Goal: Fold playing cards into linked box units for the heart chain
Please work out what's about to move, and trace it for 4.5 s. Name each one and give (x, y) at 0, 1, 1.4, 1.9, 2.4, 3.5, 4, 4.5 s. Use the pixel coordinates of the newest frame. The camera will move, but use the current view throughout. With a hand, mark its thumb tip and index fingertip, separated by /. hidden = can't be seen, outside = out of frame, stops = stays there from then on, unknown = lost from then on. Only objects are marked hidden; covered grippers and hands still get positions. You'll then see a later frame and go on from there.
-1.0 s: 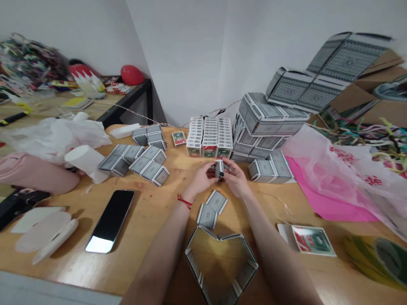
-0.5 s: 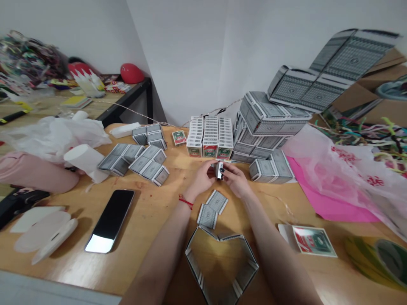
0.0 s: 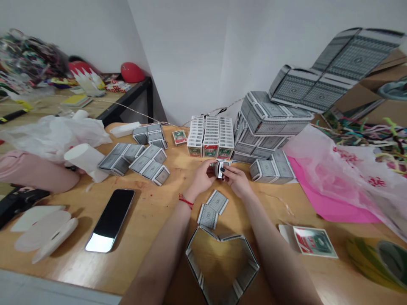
left hand: (215, 176)/(218, 163) (213, 177)/(221, 163) (214, 177)/(221, 163) (212, 175)/(221, 162) (214, 173)/(220, 160) (212, 163)/(215, 166) (218, 168)/(219, 170) (220, 167)/(218, 175)
right hand: (224, 172)/(221, 167) (224, 171)/(223, 175) (225, 171)/(223, 174) (222, 171)/(224, 178) (221, 170)/(221, 171) (220, 172)/(221, 177) stops

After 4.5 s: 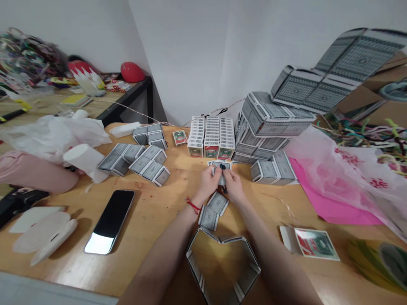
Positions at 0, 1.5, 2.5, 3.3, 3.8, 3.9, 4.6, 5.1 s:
folded playing-card square unit: (221, 175) (205, 178) (200, 184) (197, 179) (198, 178) (198, 179) (204, 177) (203, 177)
gray-backed playing card: (219, 164) (219, 164) (219, 164) (219, 164) (219, 169) (218, 172) (226, 187) (225, 188)
left hand: (220, 167)/(218, 176) (206, 177)/(206, 176) (198, 183)/(199, 188) (196, 183)/(195, 184) (196, 183)/(196, 183) (196, 183)/(196, 184) (201, 178)/(199, 185) (200, 179)/(199, 185)
right hand: (223, 169)/(223, 177) (231, 174)/(229, 174) (226, 178)/(226, 170) (221, 174)/(224, 164) (221, 176)/(227, 166) (221, 178)/(228, 170) (231, 188)/(229, 179) (231, 189)/(227, 181)

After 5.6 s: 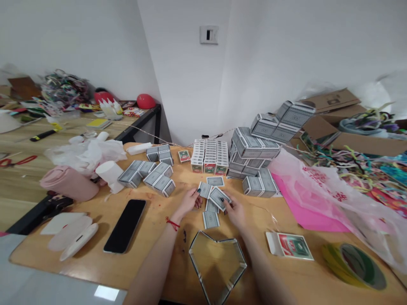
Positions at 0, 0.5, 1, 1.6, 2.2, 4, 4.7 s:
folded playing-card square unit: (212, 207) (212, 207) (212, 207) (212, 207) (212, 207) hidden (229, 198)
gray-backed playing card: (219, 198) (217, 200) (218, 201) (218, 202) (219, 196) (212, 186) (217, 188)

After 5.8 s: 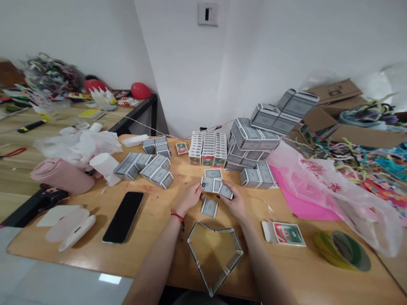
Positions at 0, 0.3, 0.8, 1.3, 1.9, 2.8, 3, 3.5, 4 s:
right hand: (220, 196)/(223, 183) (220, 196)/(226, 180) (220, 197)/(225, 184) (220, 199)/(222, 184) (220, 199)/(220, 186) (218, 202)/(218, 187) stops

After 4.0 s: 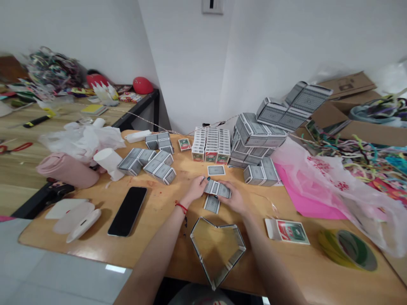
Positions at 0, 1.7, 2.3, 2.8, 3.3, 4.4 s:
folded playing-card square unit: (211, 186) (201, 179) (196, 177) stops
folded playing-card square unit: (224, 191) (215, 181) (210, 175) (211, 179) (208, 173) (208, 176)
gray-backed playing card: (216, 170) (216, 170) (216, 170) (216, 172) (222, 176) (224, 177)
left hand: (207, 180)/(205, 185) (205, 182)/(203, 174) (201, 180)/(199, 175) (202, 180)/(198, 175) (200, 176)/(195, 170) (201, 177)/(196, 170)

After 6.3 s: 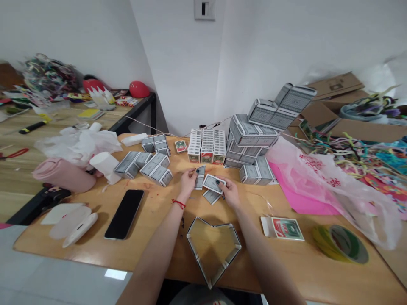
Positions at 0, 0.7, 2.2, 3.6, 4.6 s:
folded playing-card square unit: (200, 172) (202, 173) (200, 173) (209, 167) (209, 166)
folded playing-card square unit: (199, 182) (201, 184) (203, 185) (207, 178) (207, 178)
left hand: (198, 173)/(197, 170) (198, 173)/(195, 171) (200, 172)/(195, 172) (200, 180)/(201, 180) (200, 182)/(202, 185)
right hand: (218, 183)/(215, 179) (217, 183)/(213, 181) (209, 177)/(211, 182) (215, 179)/(215, 180) (217, 178)/(218, 181)

